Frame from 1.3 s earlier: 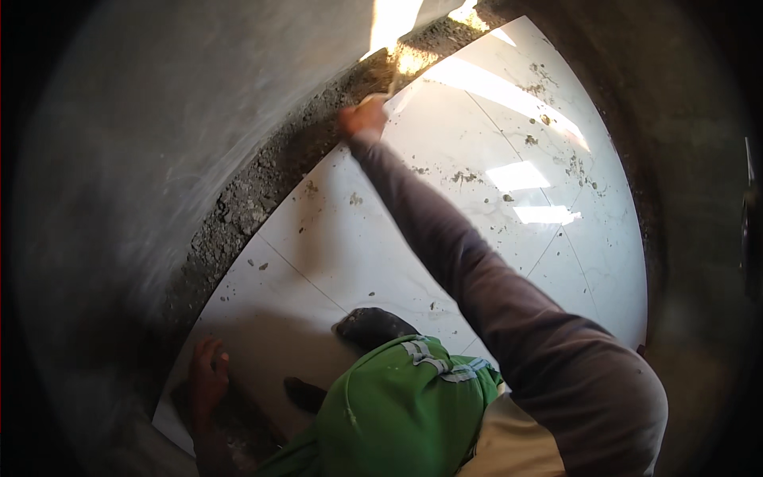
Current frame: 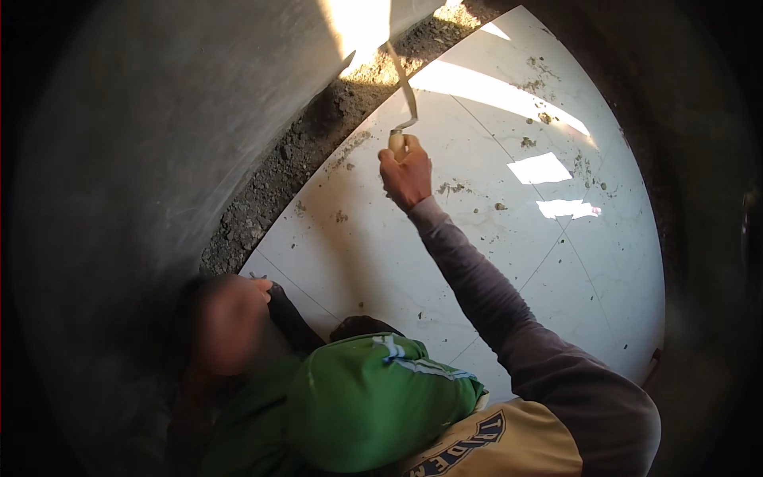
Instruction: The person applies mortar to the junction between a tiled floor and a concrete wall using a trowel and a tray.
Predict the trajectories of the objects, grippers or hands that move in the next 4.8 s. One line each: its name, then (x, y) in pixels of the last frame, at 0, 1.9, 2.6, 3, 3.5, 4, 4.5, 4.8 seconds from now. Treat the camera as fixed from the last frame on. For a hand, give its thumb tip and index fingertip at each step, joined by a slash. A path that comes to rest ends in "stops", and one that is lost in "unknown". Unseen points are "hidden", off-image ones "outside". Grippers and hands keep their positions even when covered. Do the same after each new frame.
steel trowel with wooden handle: (409, 101) (364, 61) (357, 45) (340, 71) (336, 81) (358, 71) (361, 67) (352, 62)
left hand: (258, 302)/(264, 292) (340, 66)/(336, 70) (349, 61)/(344, 64) (337, 100)/(331, 94) (332, 110)/(326, 105) (362, 92)/(355, 86) (356, 93)/(347, 89) (355, 86)/(345, 83)
right hand: (384, 155)/(390, 153) (436, 107)/(444, 90) (430, 104)/(439, 87) (425, 106)/(434, 88) (436, 110)/(445, 91) stops

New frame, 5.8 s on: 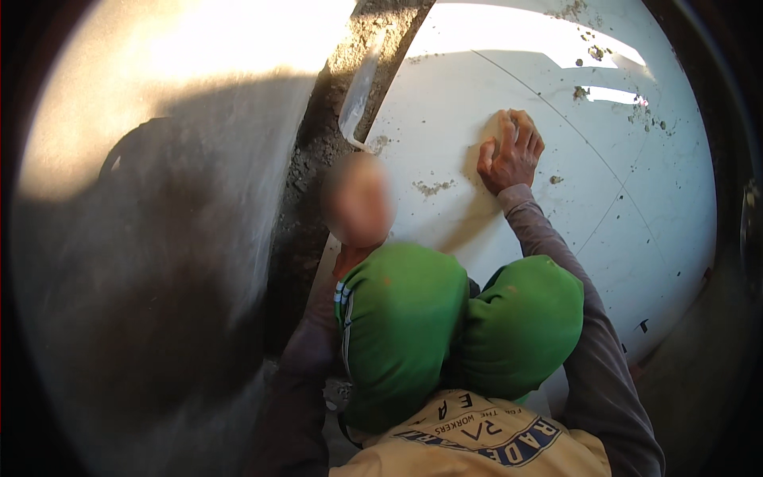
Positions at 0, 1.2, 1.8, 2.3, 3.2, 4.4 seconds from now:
steel trowel with wooden handle: (352, 118) (390, 84) (363, 57) (311, 217) (431, 182) (330, 307)
left hand: (377, 172)/(361, 155) (404, 127)/(388, 112) (369, 116)/(380, 131) (317, 274)/(330, 262) (365, 299)/(352, 282) (282, 323)/(272, 317)
right hand: (490, 143)/(501, 115) (496, 142)/(506, 113) (512, 144)/(525, 115) (457, 94)/(473, 54) (413, 225)/(420, 223) (346, 330)/(355, 326)

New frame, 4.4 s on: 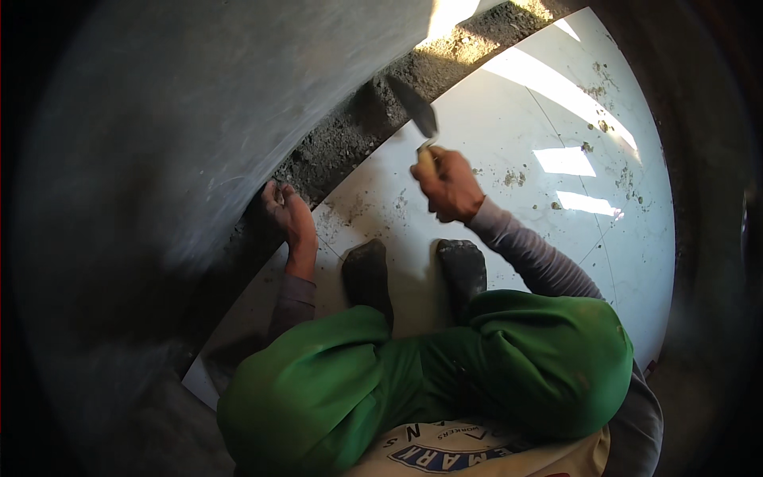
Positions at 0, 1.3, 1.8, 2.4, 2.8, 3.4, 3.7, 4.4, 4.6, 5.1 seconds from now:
steel trowel with wooden handle: (423, 123) (392, 102) (553, 37) (597, 6) (591, 33) (586, 49) (586, 35) (612, 87) (640, 94) (631, 42)
left hand: (289, 182)/(276, 178) (284, 196)/(277, 172) (330, 169)/(332, 147) (429, 99)/(420, 99) (595, 103)/(585, 98) (648, 83)/(640, 78) (607, 33)/(597, 27) (543, 50)/(544, 45) (500, 82)/(497, 74) (574, 25)/(570, 13)
right hand: (420, 164)/(425, 171) (412, 150)/(429, 156) (555, 74)/(558, 76) (595, 28)/(593, 28) (601, 72)/(598, 68) (592, 84)/(590, 84) (589, 77)/(588, 73) (627, 125)/(624, 117) (646, 122)/(643, 116) (634, 61)/(634, 63)

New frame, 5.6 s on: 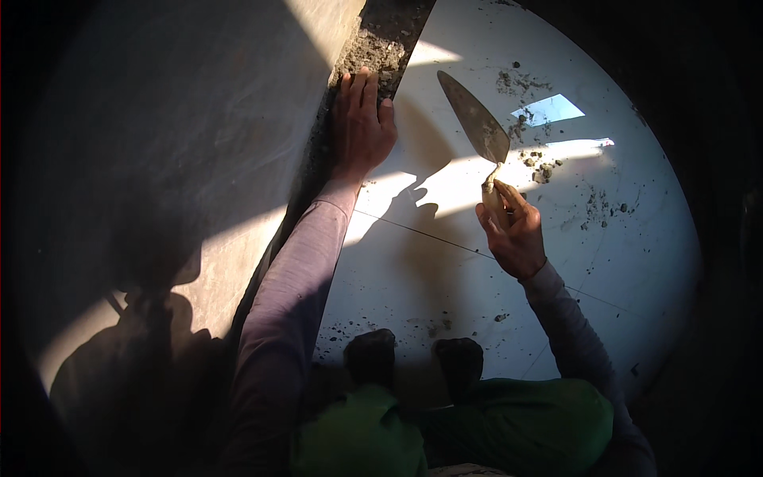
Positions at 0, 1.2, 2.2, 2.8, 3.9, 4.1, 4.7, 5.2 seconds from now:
steel trowel with wooden handle: (489, 144) (639, 205) (582, 205) (558, 127) (592, 72) (597, 73) (614, 67) (616, 65)
left hand: (391, 99)/(378, 71) (514, 171)/(517, 135) (416, 125)/(423, 92) (401, 92)/(391, 67) (457, 16)/(447, 20) (453, 8)/(443, 18) (484, 23)/(453, 2) outside
right hand: (482, 210)/(490, 189) (617, 245)/(625, 233) (562, 254)/(571, 236) (544, 180)/(556, 160) (580, 90)/(581, 89) (583, 90)/(585, 88) (600, 86)/(603, 85) (602, 83)/(605, 83)

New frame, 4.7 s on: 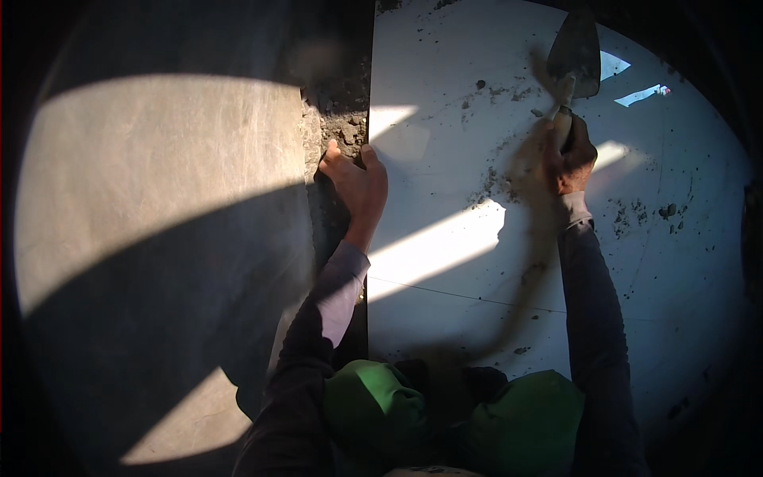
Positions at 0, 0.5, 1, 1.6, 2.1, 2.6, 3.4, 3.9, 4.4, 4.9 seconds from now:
steel trowel with wooden handle: (572, 78) (578, 77) (578, 81) (564, 79) (563, 73) (578, 85) (591, 176) (606, 209) (463, 366) (460, 370)
left hand: (364, 140)/(331, 131) (346, 29)/(340, 35) (351, 36)/(352, 44) outside (439, 20)/outside (347, 228)/(318, 229) (360, 420)/(343, 415) (380, 453)/(369, 454) (366, 452)/(362, 454) (389, 467)/(378, 468)
right hand: (551, 125)/(561, 115) (553, 118)/(564, 110) (561, 109)/(573, 99) (559, 100)/(571, 91) (550, 103)/(561, 92) (529, 128)/(540, 119) (490, 332)/(515, 309) (509, 357)/(532, 341) (439, 452)/(434, 445) (406, 459)/(406, 455)

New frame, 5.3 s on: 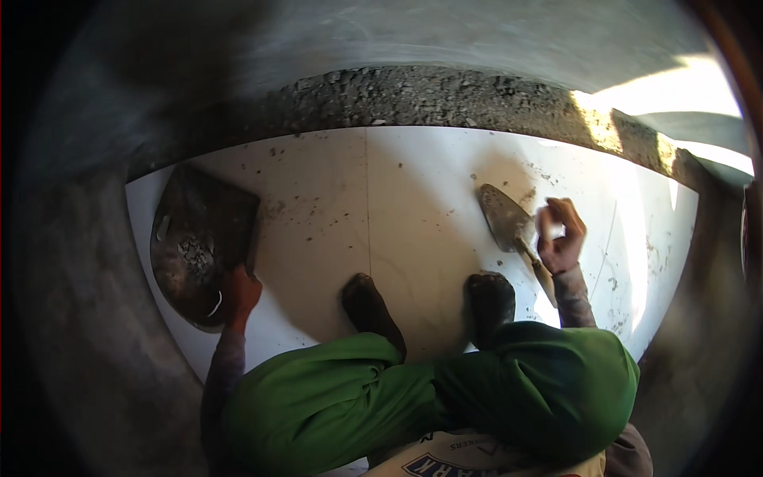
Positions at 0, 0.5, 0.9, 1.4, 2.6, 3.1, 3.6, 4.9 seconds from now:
dark scoop-shaped mortar tray: (203, 247) (262, 235) stops
left hand: (249, 277)/(244, 271) (302, 160)/(285, 146) (330, 81)/(315, 99) (300, 78)/(315, 82) (313, 97)/(293, 86) (312, 94)/(301, 84) (343, 80)/(324, 68) (334, 86)/(318, 77)
right hand: (542, 214)/(544, 206) (444, 149)/(455, 116) (357, 94)/(397, 81) (314, 76)/(326, 81) (323, 109)/(324, 90) (339, 107)/(343, 82) (402, 71)/(435, 60) (344, 82)/(363, 70)

